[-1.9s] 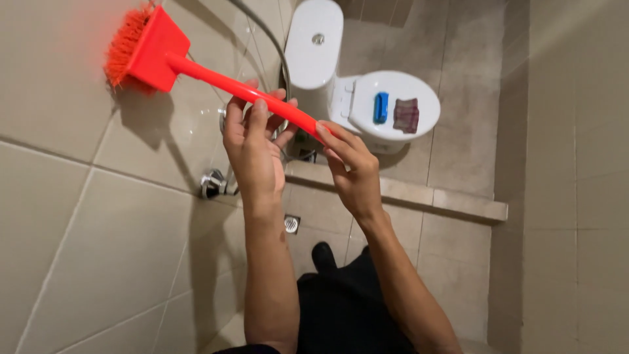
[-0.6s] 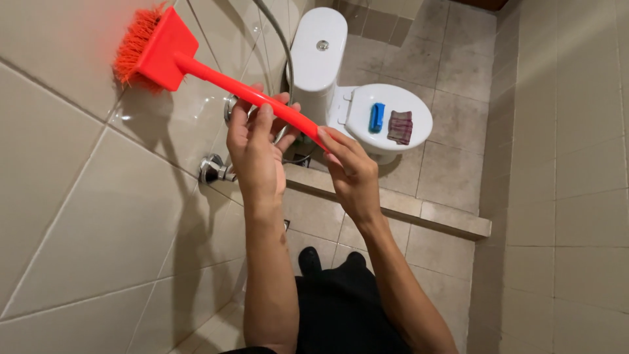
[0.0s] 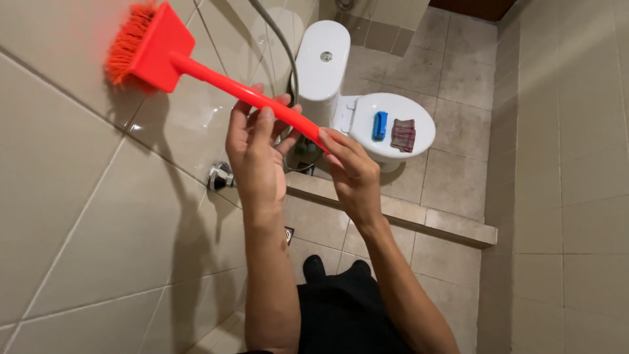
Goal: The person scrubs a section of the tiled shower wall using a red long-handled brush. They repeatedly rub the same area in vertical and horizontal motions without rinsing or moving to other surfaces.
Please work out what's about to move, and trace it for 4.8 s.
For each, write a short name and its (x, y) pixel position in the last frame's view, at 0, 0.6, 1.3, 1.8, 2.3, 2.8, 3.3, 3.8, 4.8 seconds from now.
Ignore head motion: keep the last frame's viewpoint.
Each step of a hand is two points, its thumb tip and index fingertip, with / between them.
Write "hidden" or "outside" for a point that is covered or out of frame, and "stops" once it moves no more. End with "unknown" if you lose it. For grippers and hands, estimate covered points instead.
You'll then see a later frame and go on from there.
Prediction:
red long-handled scrub brush: (220, 82) (225, 101) (231, 86) (241, 47) (277, 23) (284, 17) (296, 35) outside outside
left hand: (265, 110)/(260, 89) (264, 125)/(262, 107) (267, 106)/(267, 88) (281, 73)/(279, 56) (313, 42)/(298, 25) (323, 37)/(302, 17) (353, 68)/(322, 44) (339, 5)/outside outside
right hand: (329, 159)/(322, 132) (324, 168)/(318, 145) (329, 146)/(323, 124) (346, 127)/(338, 94) (372, 105)/(370, 77) (388, 102)/(372, 88) (388, 112)/(370, 102) (377, 58)/(359, 47) (351, 13)/outside

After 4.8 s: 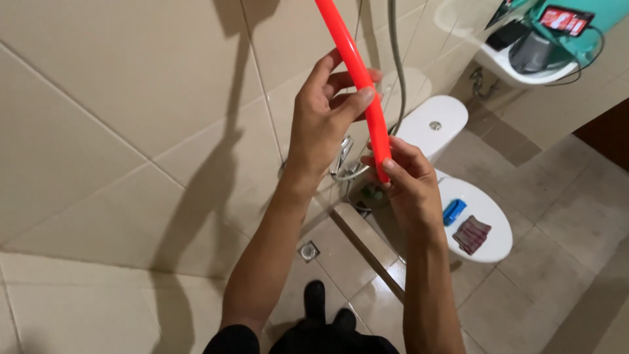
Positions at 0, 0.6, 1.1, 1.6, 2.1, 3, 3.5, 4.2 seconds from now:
red long-handled scrub brush: (338, 31) (329, 70) (319, 151) (333, 173) (331, 184) (356, 153) (374, 129) (350, 188)
left hand: (366, 89)/(353, 46) (357, 125)/(348, 93) (349, 196)/(311, 161) (356, 223)/(321, 183) (354, 227)/(309, 172) (384, 203)/(353, 166) (392, 169)/(359, 132) (373, 232)/(347, 200)
right hand: (387, 161)/(386, 138) (373, 189)/(365, 156) (368, 230)/(358, 201) (381, 260)/(368, 226) (374, 268)/(363, 223) (398, 228)/(386, 197) (412, 199)/(400, 168) (385, 252)/(378, 226)

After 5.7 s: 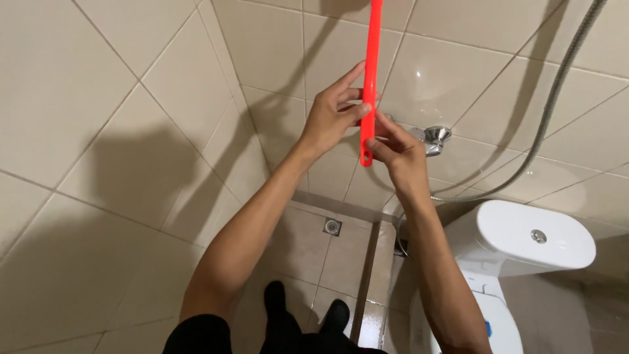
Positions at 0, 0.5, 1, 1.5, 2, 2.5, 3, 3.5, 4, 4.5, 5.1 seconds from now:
red long-handled scrub brush: (374, 44) (321, 14) (281, 41) outside (226, 0) (242, 24) (245, 15) (269, 74) (278, 51) (319, 80) (321, 70)
left hand: (368, 106)/(362, 61) (320, 73)/(314, 29) (282, 96)/(276, 58) (256, 44)/(243, 4) (237, 52)/(226, 20) (252, 66)/(240, 37) (255, 63)/(243, 30) (271, 118)/(266, 88) (281, 99)/(275, 66) (317, 128)/(312, 96) (319, 117)/(316, 85)
right hand: (370, 141)/(377, 110) (328, 113)/(335, 82) (294, 130)/(299, 102) (274, 82)/(276, 52) (259, 84)/(257, 60) (270, 99)/(268, 74) (275, 95)/(272, 71) (282, 146)/(287, 125) (289, 130)/(294, 106) (320, 156)/(325, 133) (320, 146)/(327, 123)

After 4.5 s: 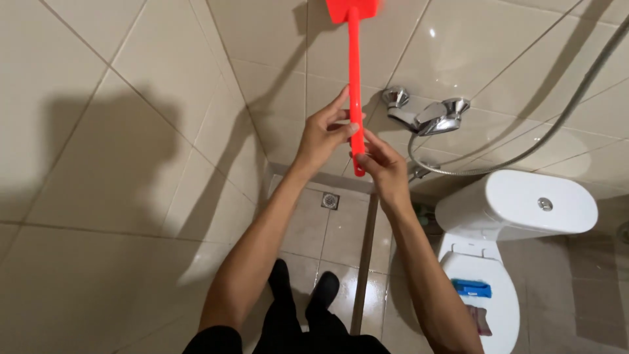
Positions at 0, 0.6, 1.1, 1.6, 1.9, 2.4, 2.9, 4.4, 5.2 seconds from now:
red long-handled scrub brush: (355, 67) (358, 54) (336, 51) (322, 63) (336, 49) (371, 66) (428, 57) (375, 35) outside
left hand: (355, 125)/(347, 85) (357, 112)/(350, 72) (331, 105)/(328, 65) (312, 113)/(316, 78) (326, 96)/(330, 61) (360, 110)/(363, 76) (421, 99)/(418, 66) (370, 74)/(368, 43) (334, 18)/outside
right hand: (360, 156)/(363, 128) (360, 145)/(365, 118) (328, 138)/(338, 111) (309, 144)/(322, 121) (320, 129)/(334, 104) (357, 140)/(367, 117) (418, 132)/(425, 106) (373, 107)/(379, 83) (336, 56)/(344, 30)

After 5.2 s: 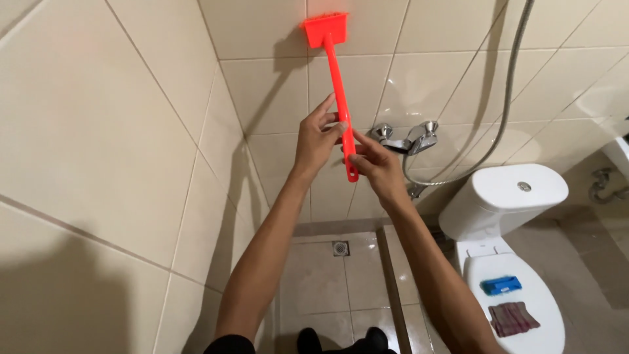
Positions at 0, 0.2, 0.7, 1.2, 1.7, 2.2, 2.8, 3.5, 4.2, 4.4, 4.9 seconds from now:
red long-handled scrub brush: (339, 88) (352, 73) (410, 20) (421, 46) (408, 3) outside (333, 19) (330, 9) (340, 57) (351, 30) (386, 4)
left hand: (343, 122)/(333, 92) (353, 108)/(344, 77) (410, 58)/(400, 25) (421, 82)/(412, 52) (411, 45)/(400, 12) (372, 12)/outside (337, 65)/(329, 34) (332, 52)/(325, 21) (342, 91)/(335, 65) (353, 68)/(347, 39) (386, 43)/(378, 16)
right hand: (352, 156)/(353, 129) (360, 143)/(363, 118) (415, 99)/(416, 71) (428, 114)/(426, 92) (414, 85)/(415, 58) (377, 54)/(380, 26) (342, 99)/(346, 74) (337, 88)/(341, 63) (346, 123)/(350, 99) (357, 100)/(361, 76) (390, 78)/(394, 54)

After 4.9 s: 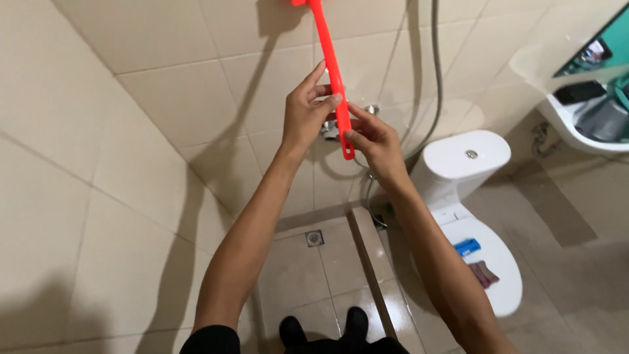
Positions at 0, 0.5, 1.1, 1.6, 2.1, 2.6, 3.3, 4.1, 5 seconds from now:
red long-handled scrub brush: (327, 49) (354, 64) (370, 39) (361, 56) (353, 21) (268, 31) (176, 68) (159, 93) (181, 132)
left hand: (337, 96)/(321, 61) (362, 103)/(348, 72) (377, 75)/(363, 45) (369, 93)/(356, 64) (361, 66)/(347, 35) (281, 72)/(266, 38) (195, 114)/(183, 80) (183, 139)/(161, 105) (204, 163)/(177, 134)
right hand: (347, 133)/(348, 103) (373, 137)/(372, 110) (390, 111)/(388, 86) (381, 124)/(380, 102) (371, 102)/(370, 77) (303, 111)/(301, 86) (212, 158)/(209, 123) (216, 173)/(204, 139) (240, 193)/(227, 169)

